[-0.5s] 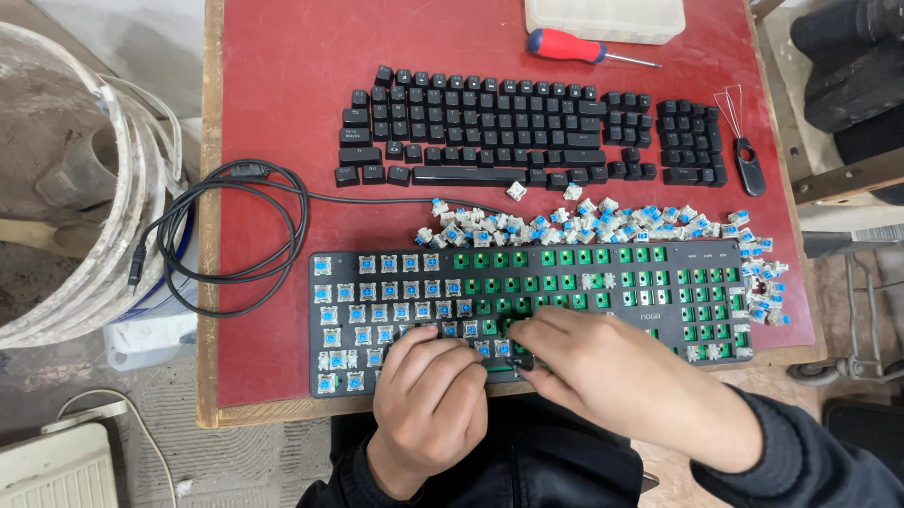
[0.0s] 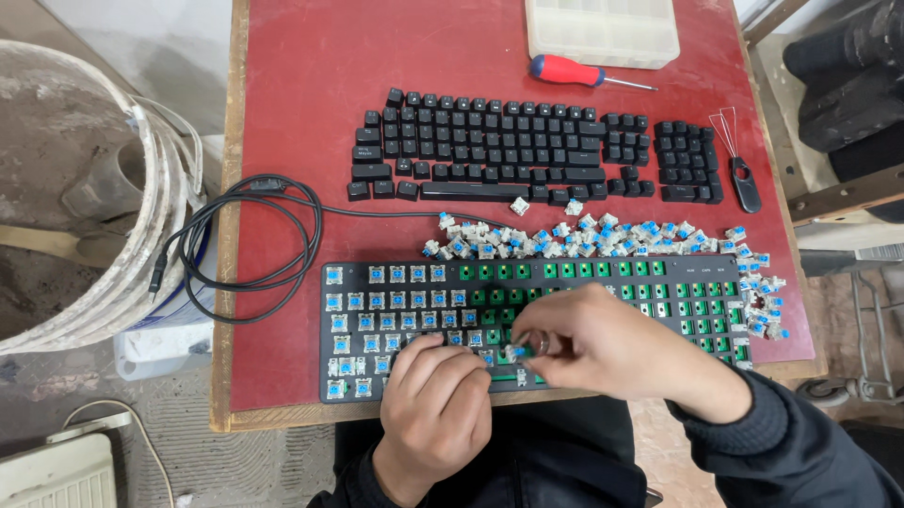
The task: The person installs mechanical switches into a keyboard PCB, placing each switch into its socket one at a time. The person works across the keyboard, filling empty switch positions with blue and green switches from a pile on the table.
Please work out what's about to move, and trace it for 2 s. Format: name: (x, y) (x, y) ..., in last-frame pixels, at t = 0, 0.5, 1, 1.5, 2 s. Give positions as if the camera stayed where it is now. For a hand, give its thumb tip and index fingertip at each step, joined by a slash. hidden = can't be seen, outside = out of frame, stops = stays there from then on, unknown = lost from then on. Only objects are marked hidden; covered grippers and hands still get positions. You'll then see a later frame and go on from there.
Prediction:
metal switch puller: (538, 343) (539, 230) (499, 364) (527, 320) (464, 225)
blue keyboard switch: (486, 357) (486, 357) (481, 361) (489, 327) (430, 223)
left hand: (471, 371)/(486, 385) (468, 373)/(483, 390) (360, 354)/(392, 361) (333, 336)/(369, 337) (330, 339)/(365, 343)
right hand: (529, 360)/(526, 352) (527, 251)/(529, 236) (497, 382)/(499, 362) (507, 339)/(506, 332) (458, 240)/(466, 238)

